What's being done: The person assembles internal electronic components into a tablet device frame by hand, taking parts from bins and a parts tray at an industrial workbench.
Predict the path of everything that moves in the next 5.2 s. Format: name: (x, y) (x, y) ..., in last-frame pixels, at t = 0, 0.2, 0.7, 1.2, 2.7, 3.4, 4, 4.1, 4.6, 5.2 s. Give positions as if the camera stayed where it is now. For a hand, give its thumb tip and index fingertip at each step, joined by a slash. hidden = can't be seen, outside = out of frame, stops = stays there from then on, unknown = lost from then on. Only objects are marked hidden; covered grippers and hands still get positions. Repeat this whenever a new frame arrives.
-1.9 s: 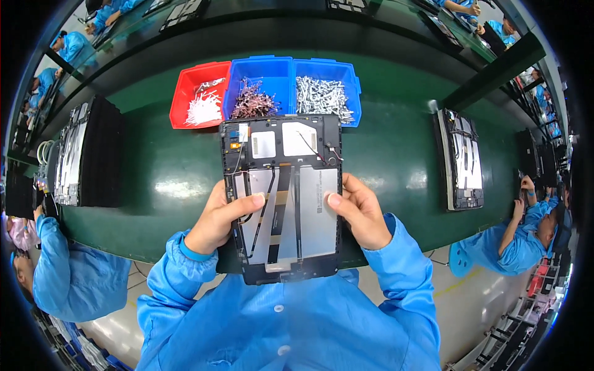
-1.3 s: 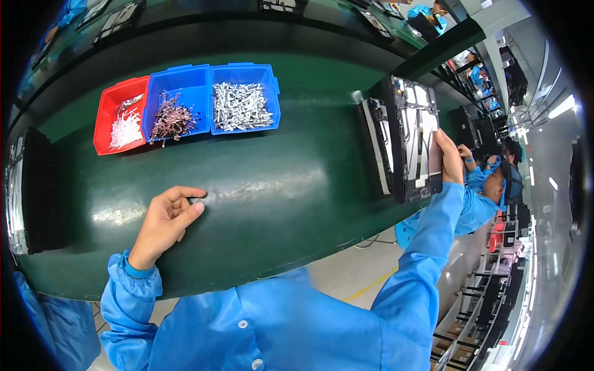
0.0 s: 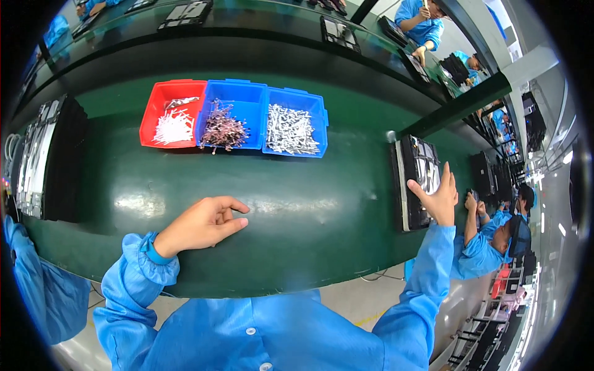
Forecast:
thin copper-colored flex cable: hidden hidden hidden hidden (219, 134) (209, 133) (255, 187) (252, 188) (255, 193) (254, 192)
left hand: (245, 222)/(247, 212) (251, 202)/(250, 197) (245, 188)/(245, 189) (242, 189)/(244, 189) (212, 145)/(214, 135) (199, 140)/(199, 131) (243, 189)/(248, 182) stops
right hand: (412, 184)/(446, 164) (385, 164)/(401, 146) (349, 123)/(347, 127) (345, 130)/(344, 132) (346, 129)/(345, 131) (346, 129)/(345, 130) (256, 198)/(258, 188) (254, 197)/(258, 187) (256, 201)/(262, 192) (257, 201)/(262, 192)

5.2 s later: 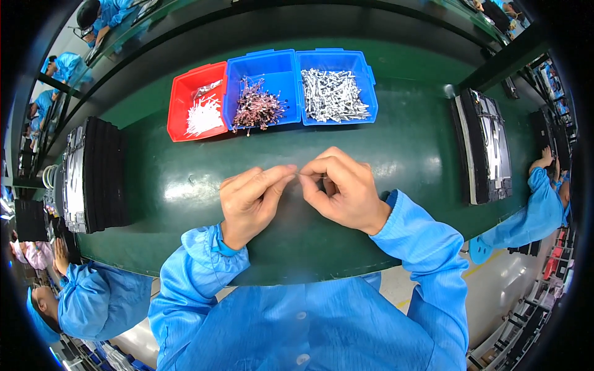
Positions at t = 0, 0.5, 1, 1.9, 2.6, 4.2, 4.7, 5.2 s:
thin copper-colored flex cable: (298, 173) (299, 173) (298, 174) (293, 163) (311, 163) hidden hidden hidden
left hand: (288, 174)/(291, 163) (289, 177)/(293, 161) (288, 177)/(291, 167) (273, 164)/(274, 162) (294, 165)/(293, 164) unknown
right hand: (303, 182)/(307, 172) (303, 180)/(310, 171) (301, 183)/(308, 174) (352, 122)/(356, 120) (402, 78)/(404, 80) stops

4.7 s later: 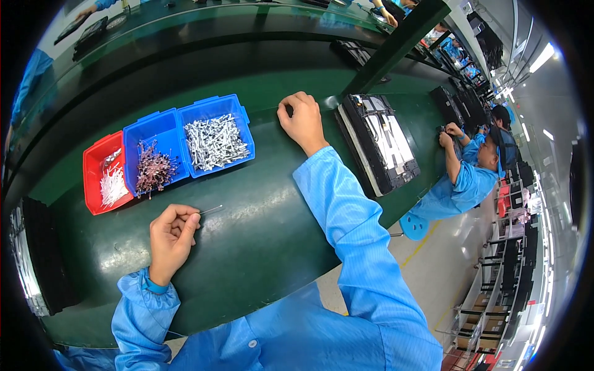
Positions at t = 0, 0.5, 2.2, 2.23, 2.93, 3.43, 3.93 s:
black tablet frame with exposed internals: (355, 57) (355, 57) (355, 57) (355, 57) (321, 52) (304, 65) (283, 173)

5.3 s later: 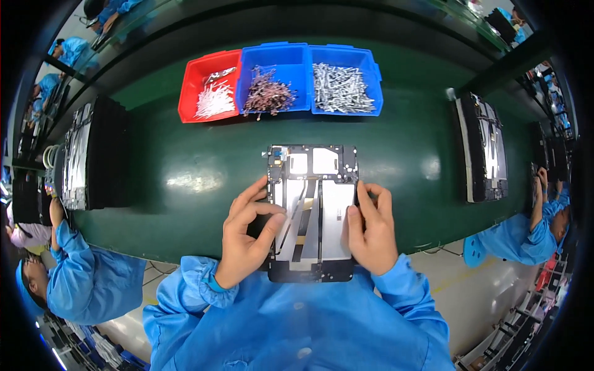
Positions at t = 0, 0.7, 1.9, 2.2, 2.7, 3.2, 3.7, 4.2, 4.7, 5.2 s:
thin copper-colored flex cable: hidden (281, 197) (267, 183) (265, 183) (266, 183) (266, 183) (268, 183) (274, 183) hidden hidden
left hand: (282, 217)/(281, 210) (269, 197)/(269, 191) (260, 184)/(257, 185) (259, 184)/(255, 184) (259, 185)/(255, 185) (258, 185)/(254, 184) (259, 185)/(256, 184) (270, 184)/(264, 178) (269, 175)/(264, 177) (271, 165)/(273, 170)
right hand: (357, 208)/(361, 183) (292, 202)/(292, 195) (279, 189)/(284, 183) (277, 188)/(286, 184) (277, 188)/(286, 183) (277, 187)/(286, 184) (281, 188)/(288, 184) (286, 181)/(288, 177) (331, 99)/(336, 96) (329, 133)/(330, 128)

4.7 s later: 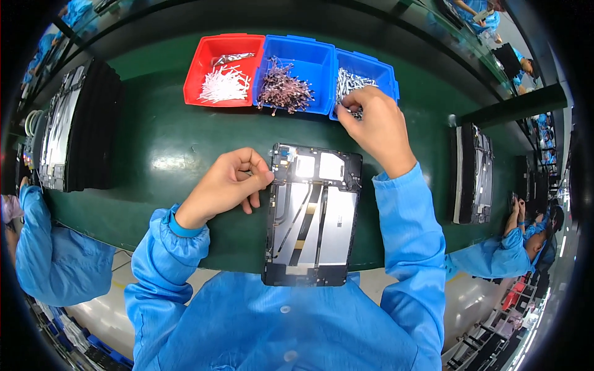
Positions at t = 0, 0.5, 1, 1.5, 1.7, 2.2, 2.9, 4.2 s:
black tablet frame with exposed internals: (312, 215) (312, 215) (312, 215) (312, 215) (312, 215) (312, 215) (311, 219) (256, 170)
small silver button strip: hidden (330, 124) (296, 175) (294, 169) (288, 177) (295, 179) (326, 221) (317, 251)
white backing paper strip: hidden hidden hidden hidden (285, 172) (202, 96) hidden hidden
left hand: (272, 176)/(265, 176) (279, 166)/(278, 171) (292, 185)/(290, 187) (284, 179)/(283, 178) (280, 176)/(281, 175) (193, 99)/(197, 99) (271, 239)/(262, 203) (252, 207)/(241, 171)
right hand: (346, 107)/(351, 105) (345, 143)/(347, 138) (300, 178)/(301, 172) (297, 181)/(297, 178) (294, 190)/(298, 184) (305, 188)/(308, 181) (327, 225)/(333, 224) (328, 251)/(330, 248)

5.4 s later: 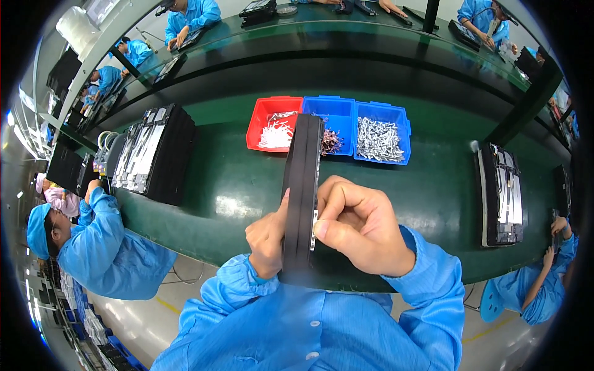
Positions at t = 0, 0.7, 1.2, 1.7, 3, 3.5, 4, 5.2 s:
black tablet frame with exposed internals: (302, 198) (304, 198) (305, 196) (304, 194) (279, 189) (330, 245) (326, 242) (387, 234)
small silver button strip: (314, 230) (318, 230) (326, 220) (317, 220) hidden hidden hidden hidden
left hand: (299, 221)/(291, 192) (302, 221)/(292, 191) (311, 222)/(293, 186) (305, 219)/(293, 187) (264, 224)/(267, 210) (328, 222)/(330, 195) (326, 205)/(339, 194) (329, 282)/(343, 233)
right hand: (318, 230)/(327, 232) (322, 221)/(321, 215) (323, 242)/(325, 200) (322, 214)/(319, 199) (380, 198)/(375, 159) (360, 264)/(357, 245) (346, 265)/(328, 263) (408, 245)/(416, 228)

